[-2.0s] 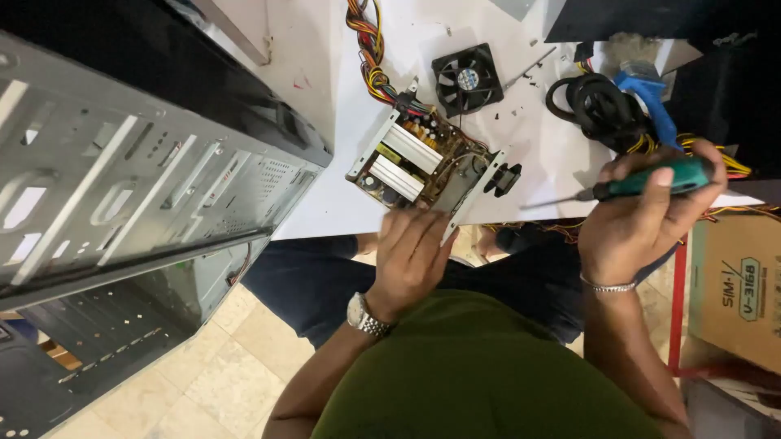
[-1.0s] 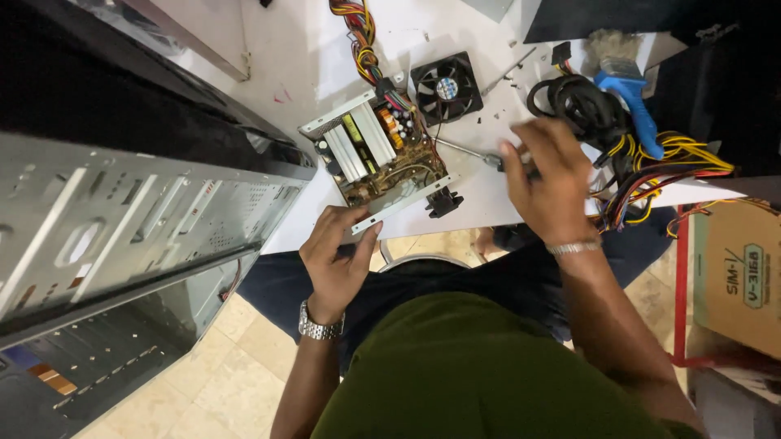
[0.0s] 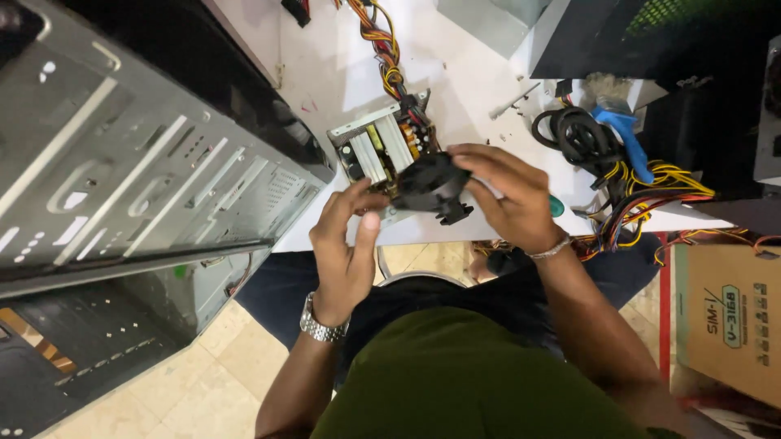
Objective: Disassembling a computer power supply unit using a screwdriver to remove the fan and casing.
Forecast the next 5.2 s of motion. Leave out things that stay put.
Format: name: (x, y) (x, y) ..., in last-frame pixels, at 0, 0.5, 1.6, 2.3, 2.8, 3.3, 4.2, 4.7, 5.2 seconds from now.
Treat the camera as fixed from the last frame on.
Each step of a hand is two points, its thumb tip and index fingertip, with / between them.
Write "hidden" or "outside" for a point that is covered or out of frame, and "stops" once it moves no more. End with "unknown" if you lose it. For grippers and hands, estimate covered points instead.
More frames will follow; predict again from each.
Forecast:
black cooling fan: (430, 182) (410, 180) (422, 170) (433, 169) (395, 199) (404, 203) (421, 193) stops
left hand: (372, 214)/(373, 181) (410, 194)/(393, 173) (389, 184)/(415, 165) (441, 179)/(416, 145) (385, 214)/(379, 181) (399, 223)/(392, 190) (422, 215)/(421, 187) (395, 202)/(401, 191) (391, 194)/(392, 185)
right hand: (460, 180)/(457, 160) (472, 155)/(466, 144) (444, 157)/(436, 141) (461, 175)/(444, 149) (422, 190)/(409, 173) (446, 200)/(428, 189) (445, 199)/(440, 188) (451, 196)/(451, 183) (445, 201)/(439, 168)

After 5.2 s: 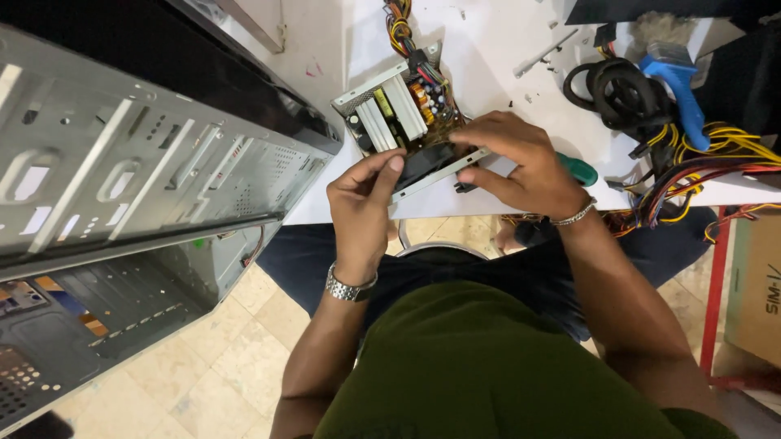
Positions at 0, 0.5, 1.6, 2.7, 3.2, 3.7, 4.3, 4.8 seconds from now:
open power supply unit with wires: (405, 127) (406, 124) (410, 112) (424, 103) stops
black cooling fan: (427, 162) (425, 169) (422, 157) hidden (436, 143) stops
green-handled screwdriver: (574, 168) (574, 168) (532, 156) (561, 52) outside (580, 211) (515, 237) (516, 237)
left hand: (400, 163)/(402, 152) (405, 174)/(402, 166) (428, 142)/(430, 124) (458, 173)/(448, 141) (441, 175)/(428, 146) (541, 214)/(541, 219) (449, 182)/(461, 167) (442, 178)/(462, 168)
right hand: (459, 169)/(453, 133) (452, 164)/(448, 164) (529, 161)/(535, 144) (543, 69)/(563, 47) (493, 14)/outside (528, 233)/(552, 216) (521, 262)/(517, 223) (521, 256)/(527, 225)

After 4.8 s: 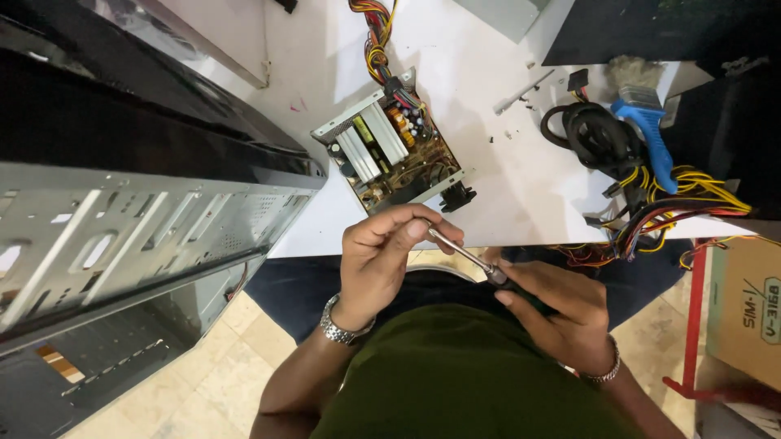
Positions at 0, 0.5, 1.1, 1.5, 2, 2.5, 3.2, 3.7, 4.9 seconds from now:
open power supply unit with wires: (386, 151) (386, 151) (386, 151) (396, 160) (403, 157) (399, 148) stops
black cooling fan: (405, 191) (405, 191) (405, 191) (416, 199) (427, 207) hidden hidden hidden hidden
green-handled screwdriver: (497, 277) (495, 301) (496, 302) (501, 289) (492, 272) (486, 266) (485, 261) (484, 260) (506, 253)
small screw: (430, 229) (431, 251) (441, 239) (448, 212) (439, 189) (434, 186) (434, 183) hidden hidden
left hand: (421, 227)/(440, 217) (424, 251)/(442, 250) (427, 261)/(434, 221) (431, 211)/(431, 186) (427, 185)/(426, 161) (428, 190)/(428, 166) (429, 190)/(427, 165) (438, 197)/(436, 174) (449, 192)/(443, 173)
right hand: (501, 297)/(506, 267) (510, 320)/(495, 292) (509, 317)/(496, 289) (512, 311)/(505, 270) (504, 296)/(497, 252) (502, 289)/(492, 245) (499, 283)/(492, 241) (486, 288)/(491, 251) (512, 274)/(521, 258)

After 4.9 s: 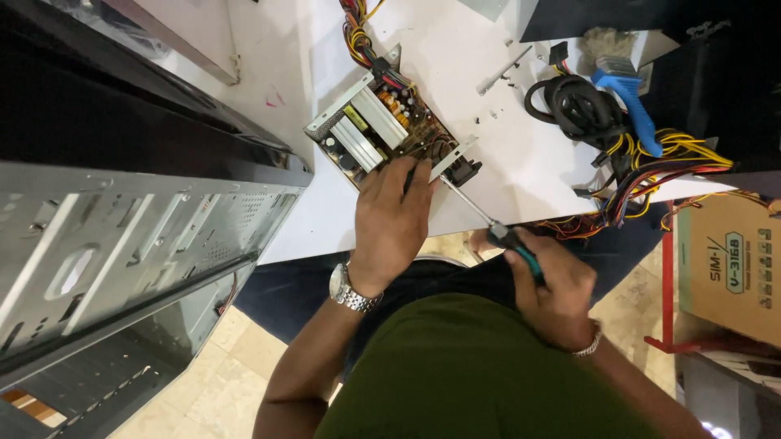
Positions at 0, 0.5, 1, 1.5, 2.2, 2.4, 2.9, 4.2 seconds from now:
open power supply unit with wires: (384, 137) (384, 133) (383, 137) (386, 142) (369, 131) (376, 137) stops
green-handled screwdriver: (499, 232) (494, 239) (497, 236) (487, 244) (557, 118) (542, 99) (579, 178) (512, 264)
left hand: (439, 174)/(431, 155) (437, 173)/(432, 155) (437, 178)/(433, 159) (437, 181)/(432, 166) (418, 185)/(396, 157) (394, 222)/(372, 200) (441, 249)/(446, 234) (425, 230)/(441, 222)
right hand: (507, 252)/(514, 235) (518, 237)/(491, 232) (490, 250)/(503, 223) (505, 257)/(489, 245) (562, 144)/(573, 129) (542, 122)/(551, 102) (577, 190)/(595, 168) (543, 273)/(534, 263)

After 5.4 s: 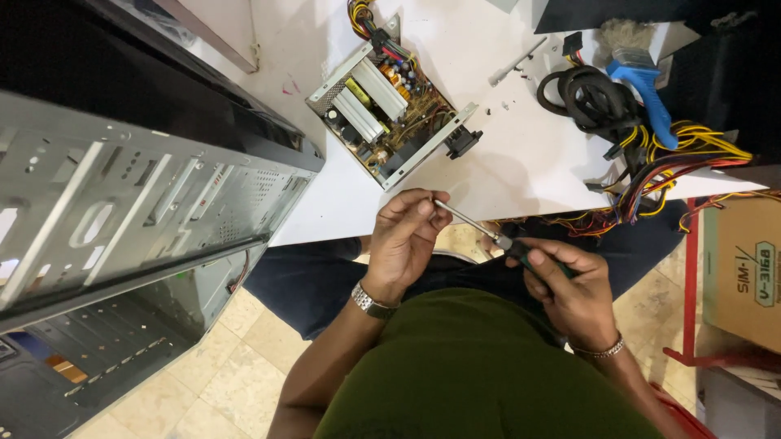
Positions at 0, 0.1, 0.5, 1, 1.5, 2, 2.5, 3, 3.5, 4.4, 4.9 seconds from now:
open power supply unit with wires: (388, 115) (388, 115) (388, 115) (388, 115) (388, 115) (388, 115) (382, 107) (386, 93) (392, 90) (400, 91) (409, 102)
black cooling fan: (404, 154) (404, 154) (404, 154) (404, 154) (404, 154) (404, 154) (402, 145) (397, 127) (401, 125) (421, 127) (427, 143)
green-handled screwdriver: (510, 246) (513, 244) (509, 249) (509, 251) (500, 256) (505, 246) (479, 244) (470, 236) (471, 232) (477, 227) (471, 233)
small screw: (434, 200) (436, 198) (431, 205) (432, 207) (430, 207) (436, 188) (410, 187) (394, 179) (397, 171) hidden hidden
left hand: (426, 205)/(429, 193) (429, 206)/(428, 194) (418, 205)/(426, 189) (422, 208)/(430, 198) (422, 210)/(430, 200) (403, 201)/(366, 176) (385, 166)/(373, 144) (364, 131)/(363, 127) (370, 131)/(366, 126) (410, 151)/(390, 135) (427, 168)/(404, 151)
right hand: (534, 252)/(525, 237) (537, 252)/(528, 235) (524, 260)/(526, 242) (525, 267)/(530, 253) (518, 268)/(512, 251) (521, 261)/(514, 243) (494, 260)/(494, 235) (481, 252)/(484, 228) (482, 247)/(484, 225) (481, 245)/(488, 219) (471, 246)/(473, 229)

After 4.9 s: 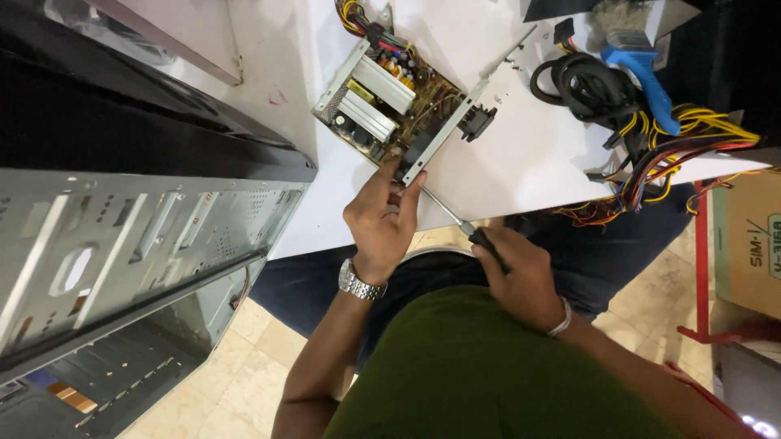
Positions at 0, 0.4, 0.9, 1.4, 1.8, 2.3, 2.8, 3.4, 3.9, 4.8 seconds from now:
open power supply unit with wires: (398, 107) (402, 110) (399, 109) (401, 116) (394, 120) (389, 123) (384, 108) (382, 110) (382, 116) (382, 116)
black cooling fan: (420, 146) (425, 145) (420, 146) (420, 152) (413, 152) (399, 163) stops
green-handled screwdriver: (473, 233) (473, 234) (469, 235) (477, 234) (474, 237) (528, 185) (528, 175) (531, 179) (577, 186) (602, 204)
left hand: (422, 173)/(397, 158) (430, 177)/(402, 161) (424, 177)/(398, 163) (425, 183)/(399, 170) (412, 186)/(390, 171) (449, 203)/(420, 180) (459, 150)/(444, 120) (460, 147)/(449, 120) (515, 161)/(528, 147) (497, 122)/(491, 129)
right hand: (474, 247)/(475, 229) (474, 249)/(478, 248) (472, 252)/(477, 241) (475, 245)/(486, 228) (484, 253)/(487, 242) (539, 202)/(540, 184) (542, 188)/(539, 173) (540, 197)/(547, 179) (593, 204)/(589, 184) (622, 224)/(617, 205)

